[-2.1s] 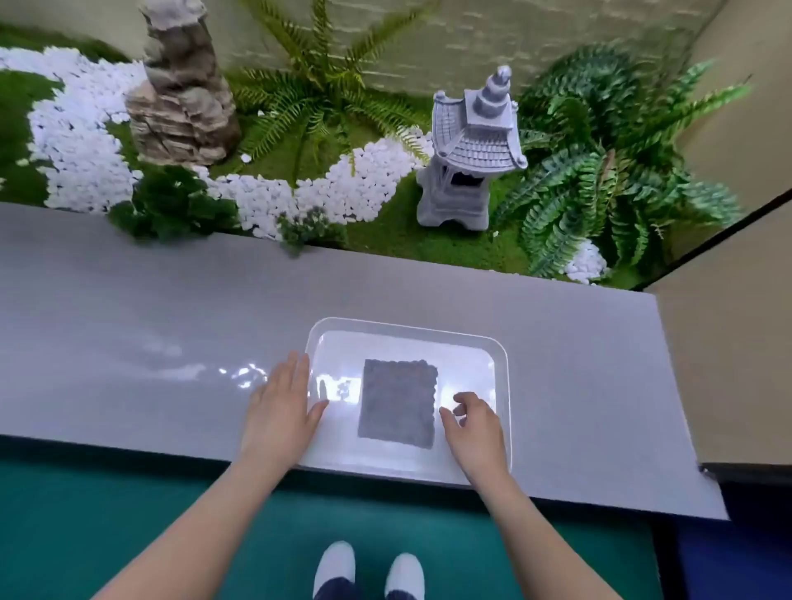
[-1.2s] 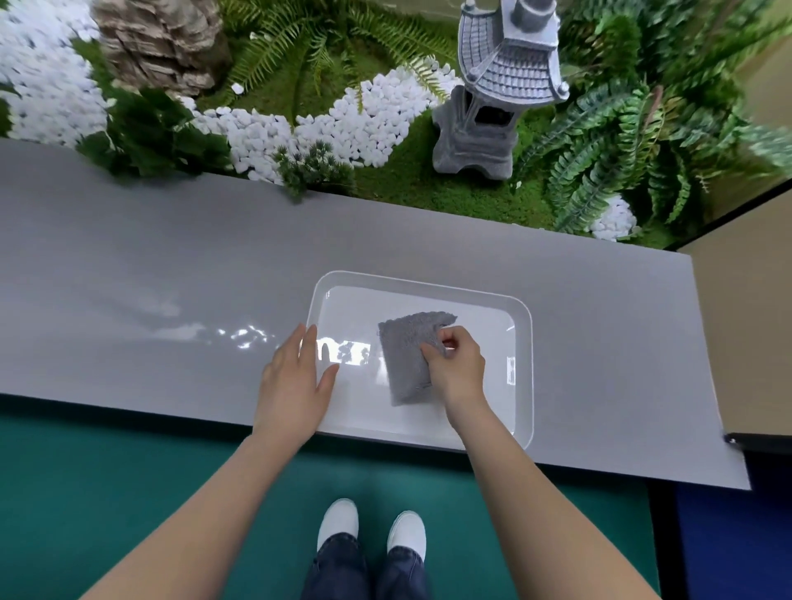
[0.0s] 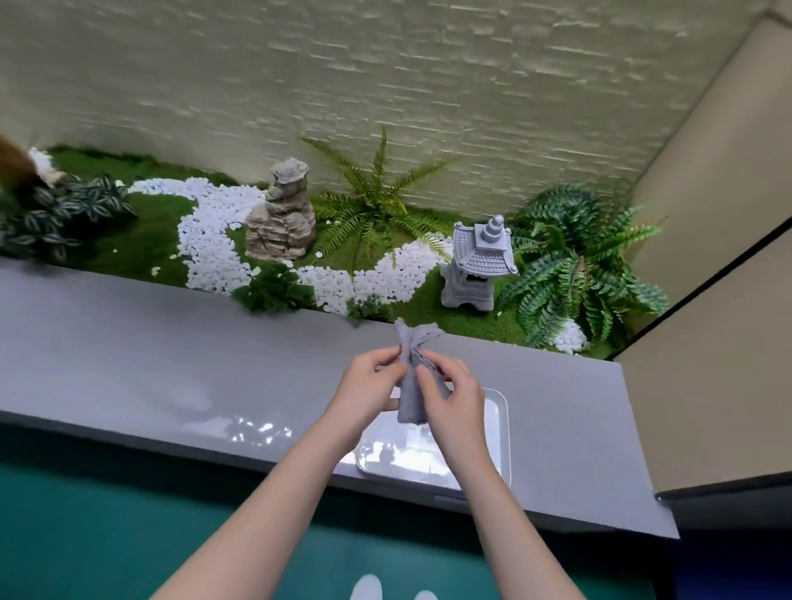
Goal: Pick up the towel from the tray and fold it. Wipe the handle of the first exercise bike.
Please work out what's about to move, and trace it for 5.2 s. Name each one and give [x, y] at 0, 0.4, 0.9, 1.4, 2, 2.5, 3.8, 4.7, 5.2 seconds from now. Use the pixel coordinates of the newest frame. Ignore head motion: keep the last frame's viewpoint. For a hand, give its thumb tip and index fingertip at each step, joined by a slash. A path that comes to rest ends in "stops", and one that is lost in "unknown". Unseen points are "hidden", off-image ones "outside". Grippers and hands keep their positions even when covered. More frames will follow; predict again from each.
gray towel: [417, 371] [416, 402] [375, 468] outside hidden hidden hidden hidden hidden
left hand: [404, 367]/[426, 359] [394, 393]/[402, 378] [343, 426]/[350, 418] outside unknown
right hand: [418, 367]/[413, 352] [417, 393]/[422, 379] [367, 441]/[356, 433] [298, 595]/outside unknown

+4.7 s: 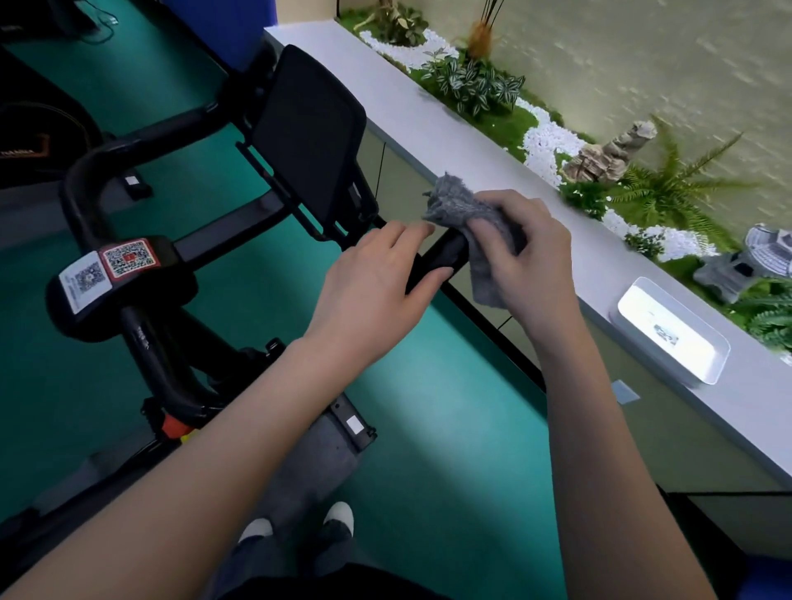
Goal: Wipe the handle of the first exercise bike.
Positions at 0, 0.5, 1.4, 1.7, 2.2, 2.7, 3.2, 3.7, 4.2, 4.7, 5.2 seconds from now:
gray towel: [475, 233] [485, 269] [383, 328] [487, 285] [419, 343] [436, 306] [481, 296] [425, 221] [355, 293] [361, 332] [404, 360]
left hand: [448, 265]/[428, 228] [441, 265]/[438, 239] [356, 341]/[362, 289] [375, 333]/[389, 281] [375, 334]/[393, 288] [371, 336]/[389, 295] [374, 334]/[388, 294] [368, 338]/[380, 301] [329, 356]/[345, 318] [318, 386]/[338, 336] [301, 396]/[334, 333]
right hand: [471, 217]/[461, 199] [491, 250]/[495, 239] [390, 320]/[388, 303] [501, 274]/[509, 267] [436, 324]/[436, 310] [442, 286]/[433, 266] [496, 272]/[500, 256] [412, 214]/[418, 204] [346, 288]/[347, 272] [363, 324]/[362, 303] [419, 347]/[427, 340]

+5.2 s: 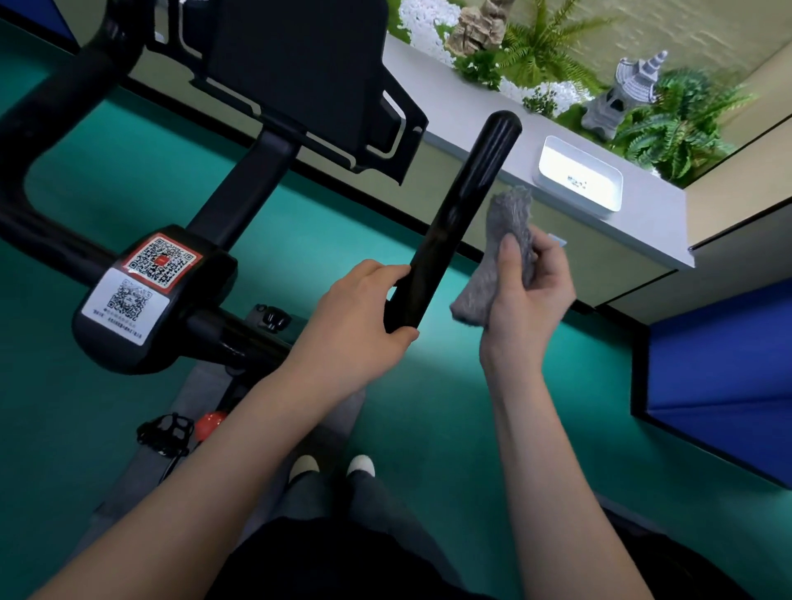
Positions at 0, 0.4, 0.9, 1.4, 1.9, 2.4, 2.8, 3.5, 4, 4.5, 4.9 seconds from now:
gray towel: [497, 257] [459, 273] [457, 263] [426, 311] [418, 348] [456, 204] [415, 241] [400, 316] [434, 334] [412, 380] [414, 355]
left hand: [418, 326]/[415, 261] [415, 324]/[415, 263] [411, 324]/[416, 269] [412, 329]/[413, 272] [405, 343]/[411, 288] [412, 339]/[399, 289] [402, 336]/[391, 295] [374, 386]/[366, 319] [347, 397]/[356, 345] [342, 391]/[357, 347] [344, 390]/[355, 349]
right hand: [507, 241]/[517, 231] [471, 251]/[480, 244] [466, 237]/[460, 231] [418, 278]/[397, 269] [411, 325]/[400, 302] [450, 204]/[426, 179] [421, 236]/[395, 235] [398, 322]/[385, 295] [440, 324]/[449, 306] [423, 367]/[436, 356] [412, 342]/[427, 309]

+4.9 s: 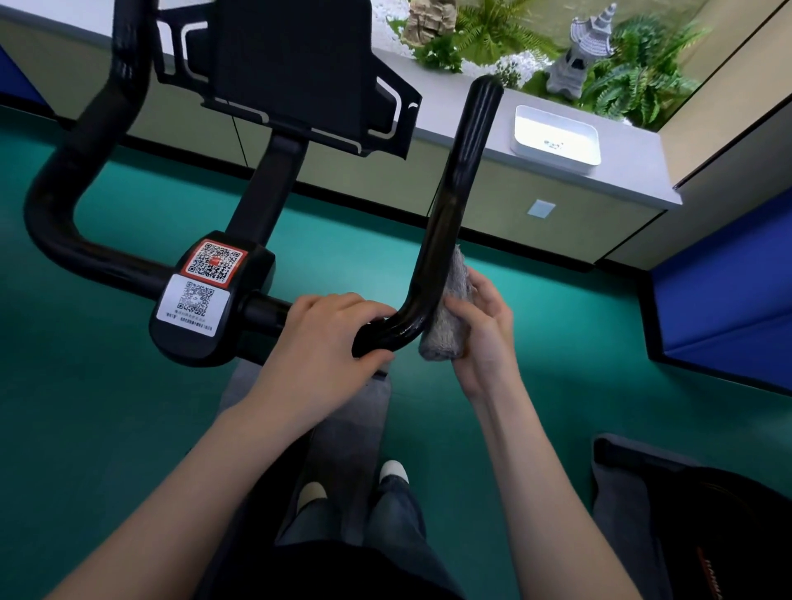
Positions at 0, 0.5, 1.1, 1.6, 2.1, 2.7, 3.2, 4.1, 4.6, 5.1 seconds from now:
gray towel: [445, 312] [416, 366] [419, 232] [381, 302] [427, 319] [460, 361] [399, 377] [412, 403] [389, 321] [257, 300]
left hand: [393, 347]/[396, 310] [392, 352]/[395, 310] [377, 346]/[364, 297] [339, 351]/[332, 298] [332, 350]/[327, 308] [326, 349]/[325, 312] [326, 351]/[324, 312] [328, 356]/[324, 308] [260, 353]/[235, 268] [207, 351]/[186, 271]
right hand: [441, 300]/[449, 269] [405, 358]/[404, 326] [418, 234]/[396, 221] [384, 296]/[366, 297] [427, 333]/[429, 304] [464, 357]/[483, 341] [405, 370]/[426, 354] [414, 388]/[417, 373] [381, 327]/[389, 300] [246, 309]/[254, 278]

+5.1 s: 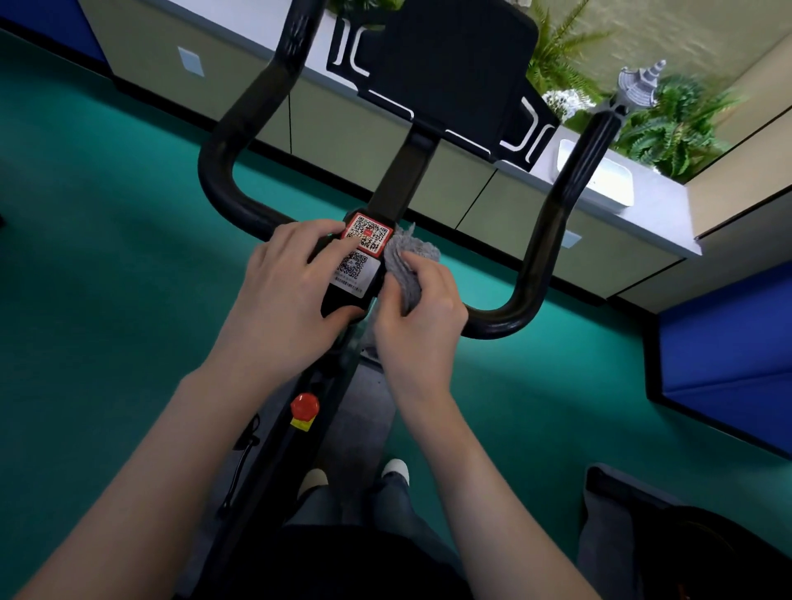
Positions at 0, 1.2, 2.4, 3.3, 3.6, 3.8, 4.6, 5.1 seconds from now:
gray towel: [406, 272] [443, 330] [395, 347] [488, 303] [439, 289] [415, 289] [503, 355] [782, 464]
left hand: [350, 310]/[348, 237] [362, 322]/[386, 256] [348, 324]/[380, 257] [349, 322]/[380, 255] [349, 322]/[377, 256] [353, 326]/[370, 252] [413, 324]/[429, 265] [677, 431]/[676, 371]
right hand: [396, 278]/[405, 252] [423, 333]/[446, 331] [403, 337]/[411, 310] [481, 280]/[469, 281] [424, 260]/[414, 257] [403, 253]/[394, 241] [513, 336]/[515, 321] [791, 448]/outside

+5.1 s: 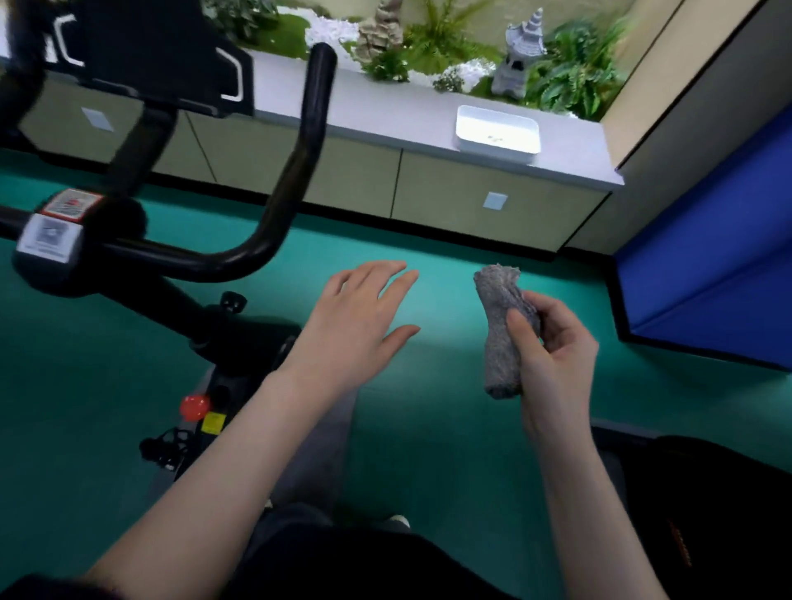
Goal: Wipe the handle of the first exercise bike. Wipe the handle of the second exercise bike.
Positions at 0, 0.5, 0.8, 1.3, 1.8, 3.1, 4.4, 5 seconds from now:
gray towel: [502, 330] [599, 309] [572, 221] [561, 136] [511, 68] outside outside outside
left hand: [415, 325]/[411, 268] [499, 287]/[494, 245] [494, 216]/[476, 181] [480, 155]/[455, 128] [467, 85]/[430, 75] [234, 13]/[200, 10] outside outside
right hand: [511, 313]/[512, 301] [600, 297]/[609, 280] [574, 213]/[580, 195] [559, 130]/[565, 112] [506, 62]/[507, 46] outside outside outside

